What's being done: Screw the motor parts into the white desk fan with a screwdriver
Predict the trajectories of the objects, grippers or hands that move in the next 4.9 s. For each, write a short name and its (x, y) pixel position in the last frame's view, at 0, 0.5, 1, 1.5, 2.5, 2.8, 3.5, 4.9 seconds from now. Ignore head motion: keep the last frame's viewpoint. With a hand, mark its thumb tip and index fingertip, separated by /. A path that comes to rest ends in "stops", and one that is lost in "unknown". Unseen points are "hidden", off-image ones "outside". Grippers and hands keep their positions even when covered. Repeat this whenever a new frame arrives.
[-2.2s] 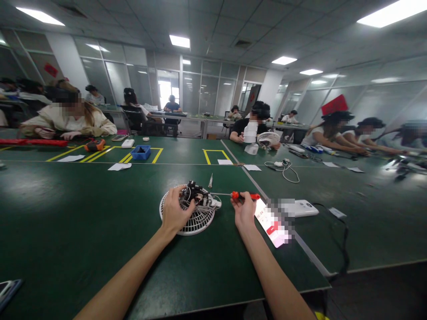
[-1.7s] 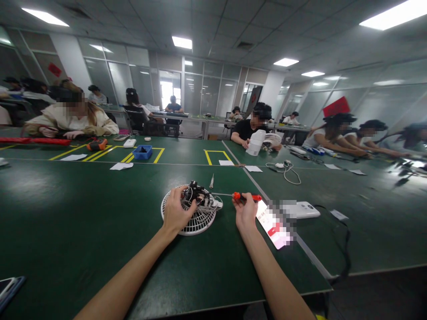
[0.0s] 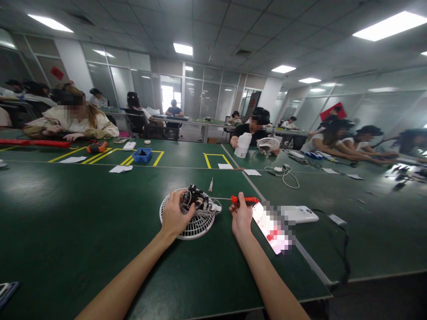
right hand: (240, 190)/(241, 199) (244, 191)/(241, 198) (241, 191)/(240, 198) (236, 193)/(238, 200) (231, 199)/(233, 201) (231, 196)/(232, 200) (232, 197)/(229, 197) (228, 192)/(230, 206)

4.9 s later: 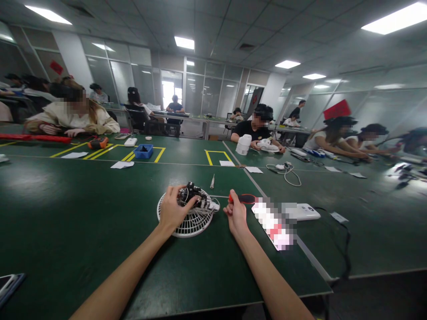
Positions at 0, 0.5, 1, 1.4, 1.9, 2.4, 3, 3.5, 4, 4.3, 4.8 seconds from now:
right hand: (231, 189)/(232, 203) (230, 188)/(228, 198) (228, 188)/(226, 199) (228, 188)/(226, 198) (227, 189)/(229, 192) (227, 191)/(233, 189) (228, 189)/(230, 191) (228, 191)/(232, 192) (230, 188)/(232, 194) (229, 190)/(232, 193) (229, 189)/(231, 191)

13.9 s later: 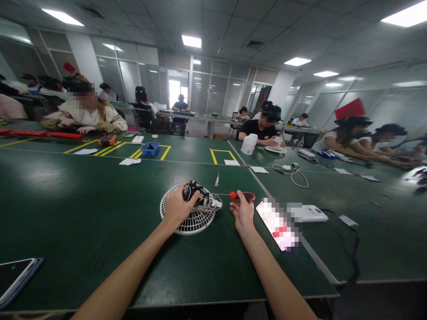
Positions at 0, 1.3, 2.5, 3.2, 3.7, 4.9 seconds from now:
left hand: (197, 191)/(189, 183) (198, 190)/(190, 183) (203, 195)/(202, 190) (200, 195)/(201, 192) (200, 195)/(201, 193) (201, 194)/(191, 179)

